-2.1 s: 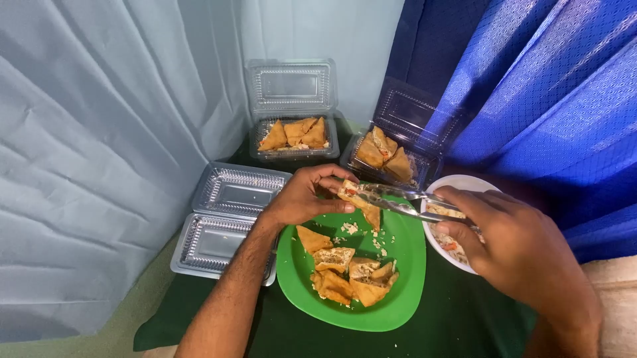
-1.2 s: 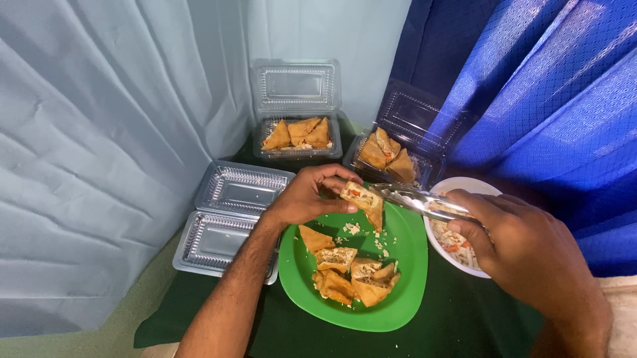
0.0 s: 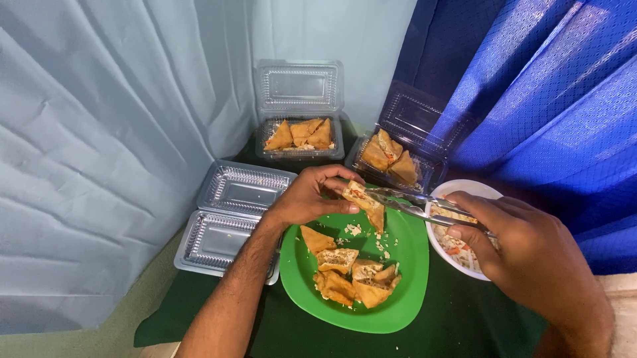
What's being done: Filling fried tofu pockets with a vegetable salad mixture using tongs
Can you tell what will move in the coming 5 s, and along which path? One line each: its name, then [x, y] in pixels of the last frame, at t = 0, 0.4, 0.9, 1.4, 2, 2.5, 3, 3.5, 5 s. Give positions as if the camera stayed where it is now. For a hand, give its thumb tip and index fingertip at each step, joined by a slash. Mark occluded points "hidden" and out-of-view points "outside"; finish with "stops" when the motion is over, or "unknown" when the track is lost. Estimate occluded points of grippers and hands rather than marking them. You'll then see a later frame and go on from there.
metal tongs: [426, 207] [429, 203] [420, 212] [420, 212] [418, 211] [425, 214] [417, 212] [422, 216] [484, 212]
fried tofu pocket: [361, 196] [362, 195] [360, 196] [361, 196] [360, 195] [363, 196] [362, 196] [363, 198] [359, 182]
left hand: [358, 212]/[363, 186] [358, 211]/[363, 185] [357, 213]/[363, 184] [357, 213]/[363, 185] [358, 210]/[361, 183] [358, 211]/[363, 184] [357, 212]/[362, 184] [357, 214]/[362, 185] [352, 197]/[352, 171]
right hand: [458, 233]/[449, 195] [462, 233]/[456, 188] [453, 237]/[444, 198] [454, 240]/[443, 197] [451, 236]/[443, 199] [459, 241]/[454, 201] [444, 241]/[437, 205] [455, 244]/[445, 204] [507, 237]/[500, 200]

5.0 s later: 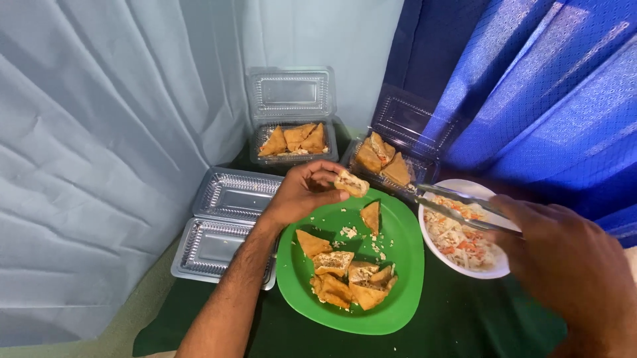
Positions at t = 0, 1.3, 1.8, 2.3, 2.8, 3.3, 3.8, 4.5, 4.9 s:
metal tongs: [474, 210] [485, 208] [415, 201] [400, 207] [397, 208] [398, 207] [401, 208] stops
fried tofu pocket: [351, 184] [341, 171] [351, 180] [350, 188] stops
left hand: [346, 199]/[345, 173] [333, 183]/[339, 150] [343, 186]/[353, 158] [340, 175]/[352, 173] [342, 176]/[351, 178] [341, 175]/[355, 177] [341, 178]/[355, 173] stops
right hand: [497, 234]/[490, 197] [515, 222]/[508, 209] [434, 218]/[429, 200] [418, 230]/[420, 202] [414, 234]/[419, 205] [420, 240]/[423, 202] [426, 237]/[424, 206] stops

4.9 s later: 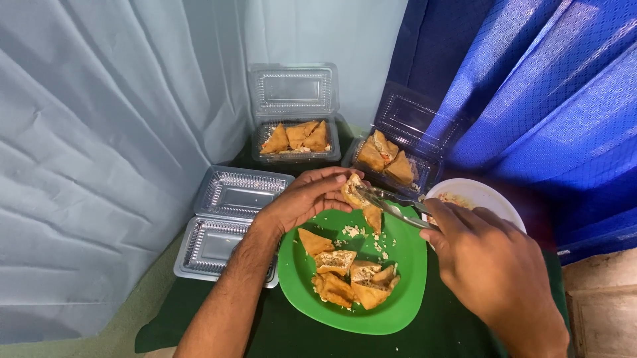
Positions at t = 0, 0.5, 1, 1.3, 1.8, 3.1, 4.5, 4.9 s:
metal tongs: [406, 209] [399, 207] [400, 209] [425, 234] [404, 242] [389, 236] [396, 202] [401, 203]
fried tofu pocket: [354, 191] [355, 194] [355, 193] [340, 171] [342, 173] [343, 174] [350, 185] [350, 185]
left hand: [344, 180]/[359, 174] [348, 183]/[363, 175] [345, 181]/[362, 174] [328, 163]/[340, 157] [329, 163]/[343, 156] [331, 164]/[344, 157] [338, 174]/[352, 170] [338, 174]/[354, 171]
right hand: [430, 236]/[429, 203] [420, 238]/[421, 203] [424, 238]/[424, 205] [442, 260]/[436, 223] [422, 266]/[427, 247] [409, 255]/[416, 245] [421, 227]/[419, 197] [424, 226]/[423, 197]

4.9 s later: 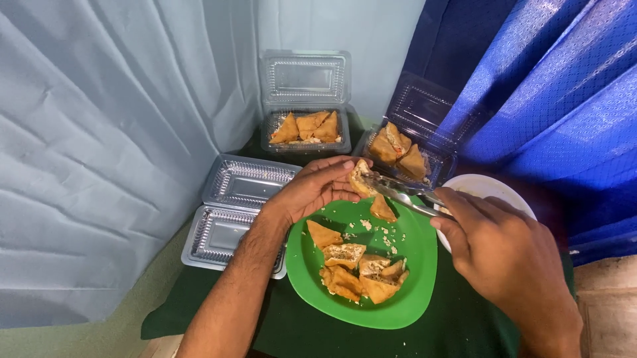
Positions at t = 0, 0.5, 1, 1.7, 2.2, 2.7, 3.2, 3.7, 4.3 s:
metal tongs: [416, 198] [439, 237] [412, 236] [418, 199] [423, 203] [427, 198] [432, 193] [509, 218] [515, 217]
fried tofu pocket: [362, 178] [347, 156] [352, 161] [364, 181] [363, 179] [364, 180] [365, 177] [359, 166] [362, 171]
left hand: [351, 167]/[366, 164] [333, 145]/[346, 148] [336, 148]/[351, 149] [355, 169]/[370, 165] [351, 165]/[368, 165] [352, 166]/[369, 166] [349, 162]/[368, 166] [349, 173]/[360, 156] [353, 175]/[363, 159]
right hand: [440, 223]/[440, 193] [456, 260]/[449, 230] [433, 255]/[438, 251] [443, 227]/[441, 193] [451, 233]/[452, 195] [457, 226]/[456, 193] [457, 221]/[455, 190] [534, 237]/[541, 241] [535, 227]/[539, 217]

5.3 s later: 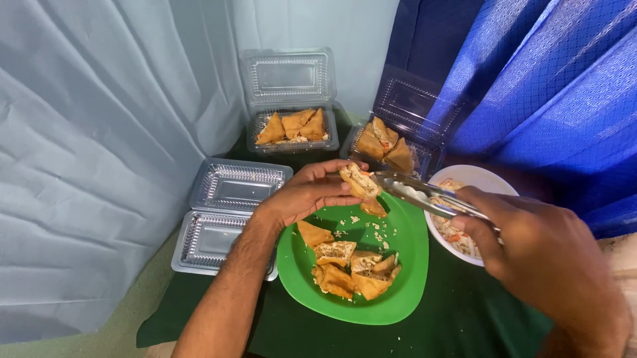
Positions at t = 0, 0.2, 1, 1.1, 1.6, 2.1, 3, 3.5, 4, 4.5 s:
metal tongs: [431, 198] [417, 201] [410, 203] [416, 201] [417, 197] [489, 203] [497, 197] [434, 209] [416, 199] [414, 208]
right hand: [469, 227]/[457, 187] [447, 230]/[443, 196] [441, 232]/[440, 193] [451, 228]/[445, 190] [452, 229]/[444, 187] [511, 221]/[519, 202] [522, 206]/[523, 205] [465, 235]/[457, 200] [447, 228]/[440, 185] [445, 232]/[443, 199]

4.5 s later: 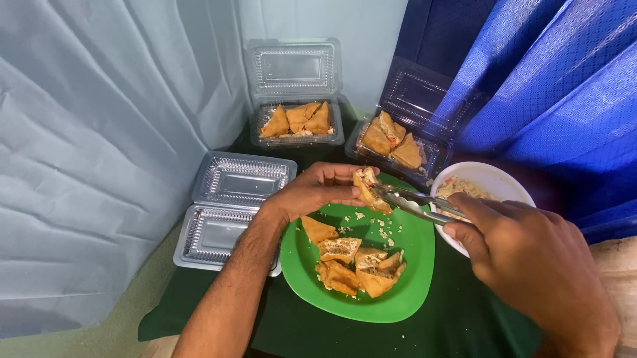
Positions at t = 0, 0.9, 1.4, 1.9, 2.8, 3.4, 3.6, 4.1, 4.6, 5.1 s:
metal tongs: [422, 205] [426, 203] [419, 200] [430, 198] [493, 200] [512, 198] [511, 197] [440, 186] [433, 188] [430, 189]
fried tofu pocket: [368, 188] [367, 185] [366, 185] [367, 183] [359, 170] stops
left hand: [359, 194]/[378, 173] [358, 192]/[376, 168] [357, 195]/[374, 169] [358, 194]/[377, 165] [350, 178]/[360, 156] stops
right hand: [454, 231]/[452, 196] [459, 232]/[454, 196] [451, 228]/[450, 191] [464, 231]/[456, 190] [516, 214]/[517, 206] [535, 206]/[541, 216] [539, 203]/[538, 205] [471, 210]/[465, 182] [457, 211]/[454, 177] [456, 215]/[452, 180]

